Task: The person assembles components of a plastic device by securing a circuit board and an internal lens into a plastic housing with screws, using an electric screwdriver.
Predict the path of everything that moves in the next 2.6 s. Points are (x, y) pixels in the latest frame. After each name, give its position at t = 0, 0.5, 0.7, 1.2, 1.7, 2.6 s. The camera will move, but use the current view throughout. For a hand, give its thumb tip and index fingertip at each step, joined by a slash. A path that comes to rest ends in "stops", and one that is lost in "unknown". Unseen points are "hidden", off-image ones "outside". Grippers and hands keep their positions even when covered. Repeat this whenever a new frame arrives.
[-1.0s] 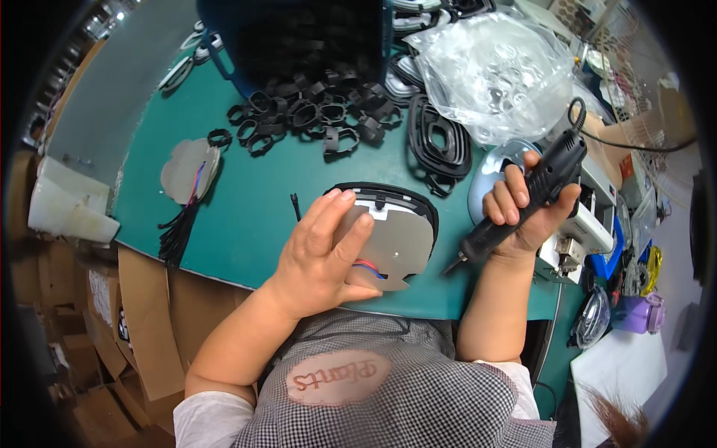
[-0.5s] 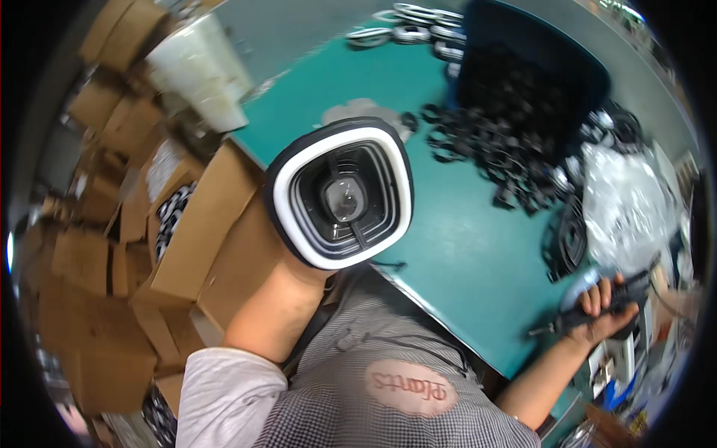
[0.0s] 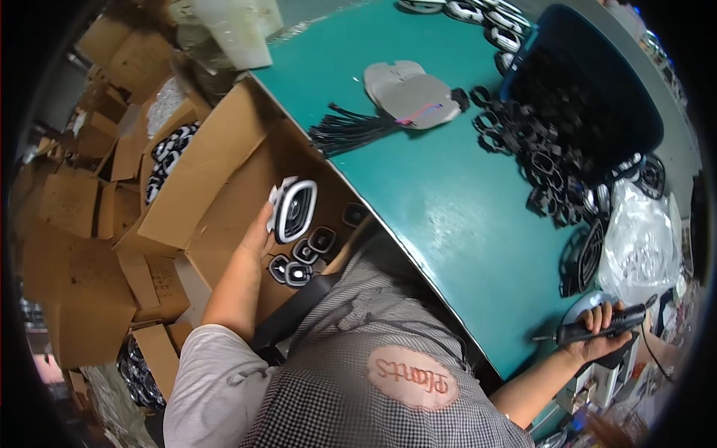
black electric screwdriver: (599, 325) (596, 320) (591, 321) (602, 316) (616, 333) (595, 306)
black ribbed plastic housing with ring mount: (584, 256) (584, 256) (584, 256) (584, 256) (582, 259) (546, 247)
left hand: (268, 200)/(286, 196) (295, 252)/(291, 251) (274, 178)/(274, 177) (551, 215)/(562, 205) (566, 247)/(585, 252) (517, 259)/(533, 261)
right hand: (626, 335)/(620, 302) (627, 330)/(617, 296) (620, 334)/(611, 297) (615, 325)/(614, 292) (622, 342)/(627, 309) (605, 295)/(606, 284)

